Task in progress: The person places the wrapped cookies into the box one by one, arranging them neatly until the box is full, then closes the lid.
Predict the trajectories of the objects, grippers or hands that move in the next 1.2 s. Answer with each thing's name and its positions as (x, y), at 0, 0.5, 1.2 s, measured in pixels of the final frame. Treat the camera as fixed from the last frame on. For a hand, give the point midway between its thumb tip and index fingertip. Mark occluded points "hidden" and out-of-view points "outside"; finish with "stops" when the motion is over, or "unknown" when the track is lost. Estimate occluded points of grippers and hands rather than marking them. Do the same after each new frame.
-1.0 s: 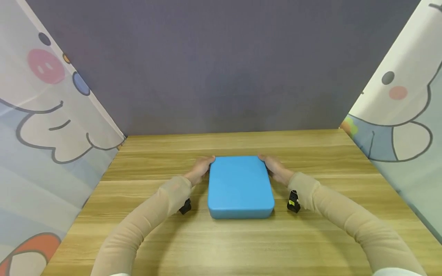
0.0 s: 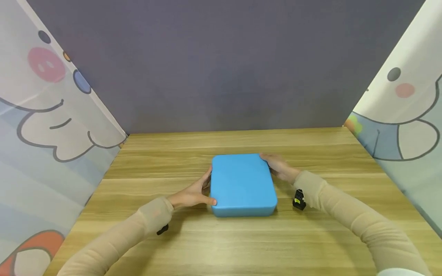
right hand: (264, 157) (270, 184) (270, 181)

